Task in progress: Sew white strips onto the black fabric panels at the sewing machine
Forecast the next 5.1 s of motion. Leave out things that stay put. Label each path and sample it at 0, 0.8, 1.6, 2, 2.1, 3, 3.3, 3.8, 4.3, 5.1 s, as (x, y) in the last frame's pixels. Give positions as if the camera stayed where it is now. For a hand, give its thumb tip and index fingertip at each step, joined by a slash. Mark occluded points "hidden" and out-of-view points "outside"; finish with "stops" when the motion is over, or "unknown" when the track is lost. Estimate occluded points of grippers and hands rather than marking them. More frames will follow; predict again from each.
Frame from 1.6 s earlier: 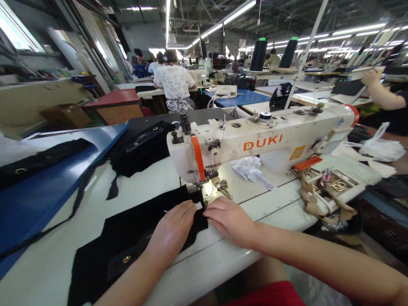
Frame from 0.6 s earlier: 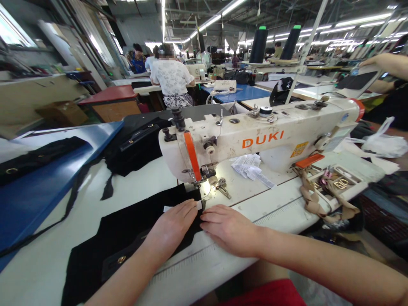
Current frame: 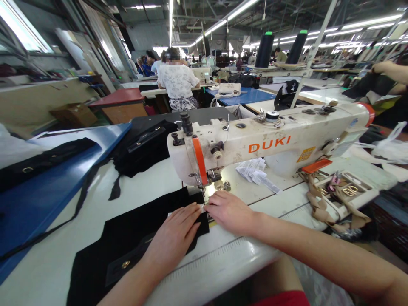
black fabric panel: (139, 242) (147, 225) (146, 223) (129, 244) (125, 248) (137, 166) (139, 148) stops
white label strip: (187, 211) (190, 198) (189, 194) (179, 210) (179, 213) hidden hidden hidden hidden hidden
black fabric panel: hidden hidden hidden hidden hidden hidden hidden hidden outside (126, 256)
left hand: (199, 223)/(204, 210) (202, 208)/(206, 196) (201, 203)/(204, 192) (191, 222)/(196, 204) (190, 226)/(195, 206) unknown
right hand: (209, 212)/(209, 212) (209, 201)/(209, 202) (209, 201)/(210, 202) (211, 206)/(209, 207) (211, 206)/(209, 208) (210, 211)/(205, 216) (210, 216)/(203, 220) (209, 219)/(203, 223) (208, 219)/(202, 223) (247, 195)/(238, 193)

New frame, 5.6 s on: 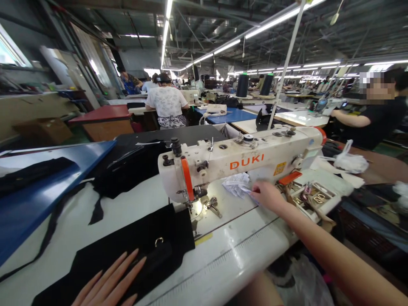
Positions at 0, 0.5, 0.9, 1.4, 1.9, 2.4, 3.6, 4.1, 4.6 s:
black fabric panel: (109, 280) (113, 273) (117, 267) (117, 267) (117, 267) (111, 277) (122, 264) (123, 263) (122, 267)
white label strip: hidden hidden hidden (242, 183) (192, 267) (171, 234) (173, 226) stops
bunch of white label strips: (238, 184) (237, 188) (234, 187) (230, 188) stops
right hand: (253, 193)/(254, 195) (237, 193)/(240, 191) (235, 177)/(241, 185) (236, 181)/(240, 187) (193, 260)/(201, 259) (177, 235)/(186, 234) (197, 243)/(190, 241) (197, 243)/(191, 242) (195, 230)/(194, 229)

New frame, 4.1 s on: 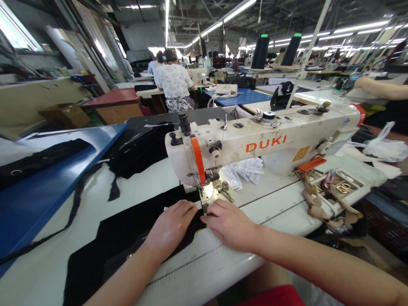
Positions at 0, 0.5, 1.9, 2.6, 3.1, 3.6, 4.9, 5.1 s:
black fabric panel: (135, 241) (135, 244) (143, 227) (133, 238) (92, 267) hidden (135, 149) (135, 149)
white label strip: (184, 207) (184, 208) (187, 199) (179, 206) (146, 231) hidden hidden hidden
left hand: (190, 213)/(198, 210) (192, 218)/(200, 210) (201, 213)/(203, 198) (193, 221)/(195, 202) (105, 274)/(123, 247) unknown
right hand: (207, 224)/(201, 223) (205, 212)/(204, 211) (207, 204)/(207, 204) (210, 203)/(208, 205) (209, 215)/(205, 219) (208, 214)/(201, 219) (209, 222)/(203, 226) (209, 221)/(203, 226)

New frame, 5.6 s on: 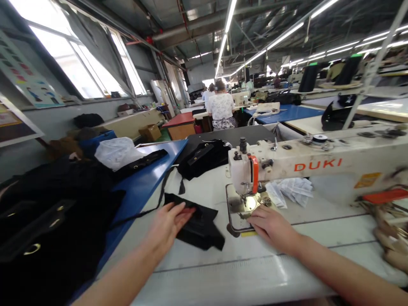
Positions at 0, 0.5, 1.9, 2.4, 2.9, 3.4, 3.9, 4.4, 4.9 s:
black fabric panel: (194, 221) (202, 206) (201, 222) (201, 222) (201, 222) (203, 222) (199, 224) stops
white label strip: hidden hidden (272, 214) (246, 233) (233, 224) (233, 209) stops
left hand: (183, 204)/(176, 197) (223, 215)/(226, 201) (250, 231)/(248, 216) (254, 228)/(248, 233) (228, 222)/(228, 220) (238, 213)/(242, 212) (237, 217)/(242, 215) (239, 219)/(244, 217) (239, 225)/(244, 216)
right hand: (252, 223)/(247, 226) (260, 220)/(255, 222) (273, 198)/(272, 203) (253, 215)/(251, 214) (245, 224)/(249, 230) (246, 210)/(242, 212) (246, 242)/(240, 231) (246, 242)/(241, 232) (249, 219)/(247, 217)

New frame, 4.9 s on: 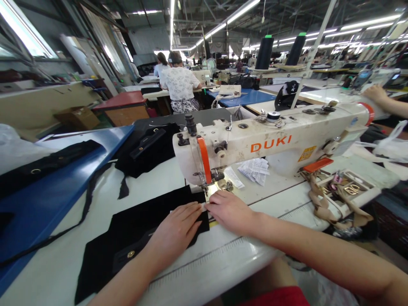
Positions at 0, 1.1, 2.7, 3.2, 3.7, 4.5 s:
black fabric panel: (142, 240) (151, 227) (112, 258) (144, 139) (143, 147) (143, 147)
white label strip: (189, 210) (194, 197) (166, 231) (158, 115) hidden hidden
left hand: (198, 223)/(204, 210) (205, 213)/(208, 197) (124, 271)/(138, 243) (101, 145)/(97, 139) outside (29, 250)/(8, 272)
right hand: (209, 212)/(207, 210) (211, 200)/(211, 200) (214, 215)/(210, 218) (212, 212)/(210, 220) (213, 219)/(206, 225) (211, 219)/(206, 225)

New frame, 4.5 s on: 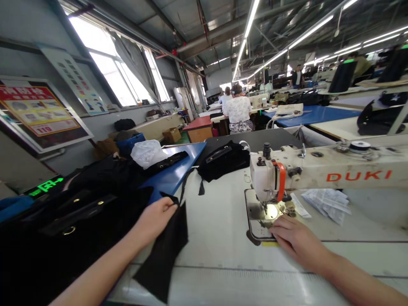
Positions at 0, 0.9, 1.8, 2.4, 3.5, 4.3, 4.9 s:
black fabric panel: (166, 247) (217, 223) (223, 218) (227, 222) (227, 222) (221, 222) (221, 221)
white label strip: hidden hidden (320, 209) (311, 223) (262, 230) (254, 213) (253, 213)
left hand: (178, 205)/(173, 213) (240, 229)/(241, 212) (248, 232)/(247, 215) (295, 232)/(306, 239) (266, 233)/(268, 233) (255, 217)/(263, 219) (255, 219)/(263, 220)
right hand: (274, 233)/(268, 237) (306, 213)/(305, 213) (329, 215)/(335, 218) (319, 234)/(316, 231) (273, 227)/(273, 232) (270, 239)/(265, 235) (270, 239)/(265, 235)

